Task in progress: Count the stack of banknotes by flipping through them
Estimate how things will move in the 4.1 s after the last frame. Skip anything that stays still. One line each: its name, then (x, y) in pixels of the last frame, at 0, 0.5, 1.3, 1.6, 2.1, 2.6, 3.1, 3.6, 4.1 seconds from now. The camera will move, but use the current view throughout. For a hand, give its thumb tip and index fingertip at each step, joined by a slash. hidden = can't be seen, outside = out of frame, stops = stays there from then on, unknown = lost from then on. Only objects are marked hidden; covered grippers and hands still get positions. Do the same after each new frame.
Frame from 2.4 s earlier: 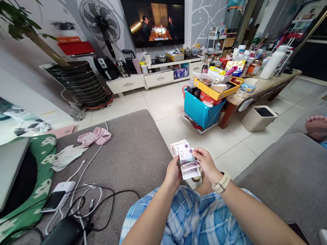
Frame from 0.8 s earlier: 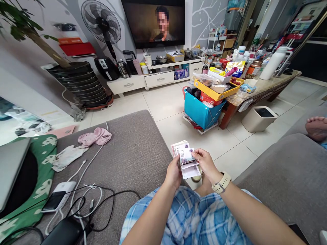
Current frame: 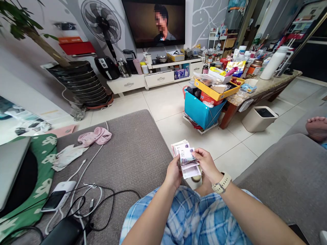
left hand: (180, 155)/(185, 153) (180, 155)/(185, 153) (182, 156)/(185, 155) (180, 155)/(185, 154) (181, 155)/(185, 154) (181, 155)/(185, 153) (181, 155)/(185, 153) (186, 159)/(186, 156) (181, 155)/(186, 154)

